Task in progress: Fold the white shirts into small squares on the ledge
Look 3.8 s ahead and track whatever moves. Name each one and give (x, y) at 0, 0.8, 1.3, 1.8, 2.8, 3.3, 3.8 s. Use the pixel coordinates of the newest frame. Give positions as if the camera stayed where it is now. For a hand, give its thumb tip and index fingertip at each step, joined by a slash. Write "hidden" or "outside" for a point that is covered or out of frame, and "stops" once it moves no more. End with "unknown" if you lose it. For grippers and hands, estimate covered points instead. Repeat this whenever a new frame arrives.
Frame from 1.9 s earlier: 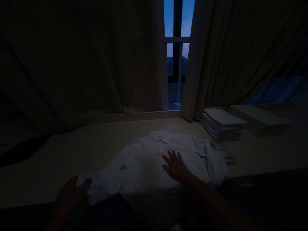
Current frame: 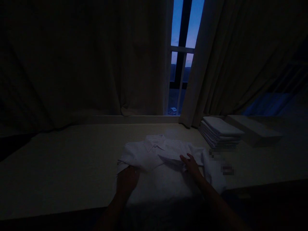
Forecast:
right hand: (182, 156)/(187, 154) (179, 155)/(176, 155) (186, 153)/(186, 153) (193, 163)/(190, 156) (139, 150)/(137, 147) (134, 148)/(139, 149) unknown

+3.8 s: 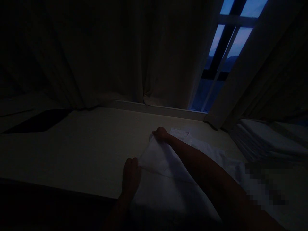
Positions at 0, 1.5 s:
white long-sleeved collared shirt: (173, 178) (179, 173)
left hand: (137, 167)/(139, 165) (143, 159)/(142, 158)

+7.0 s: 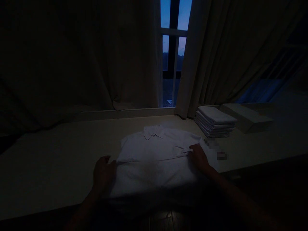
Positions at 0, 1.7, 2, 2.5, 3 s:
white long-sleeved collared shirt: (156, 167) (154, 168) (152, 168) (152, 167) (149, 164)

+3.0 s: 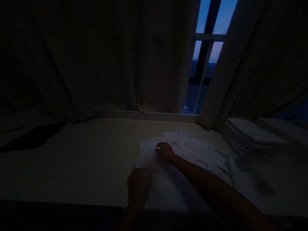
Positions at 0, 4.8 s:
left hand: (150, 173)/(146, 173) (160, 159)/(160, 150)

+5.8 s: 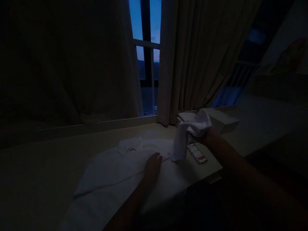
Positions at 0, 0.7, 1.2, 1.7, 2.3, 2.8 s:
white long-sleeved collared shirt: (136, 180) (134, 183) (133, 184) (130, 187) (137, 179) (137, 181)
left hand: (162, 156)/(161, 153) (109, 166)/(107, 165) unknown
right hand: (190, 118)/(190, 119) (168, 168)/(167, 159) (171, 167)/(171, 158) (170, 164)/(171, 161) (178, 156)/(177, 155) (176, 155)/(177, 160)

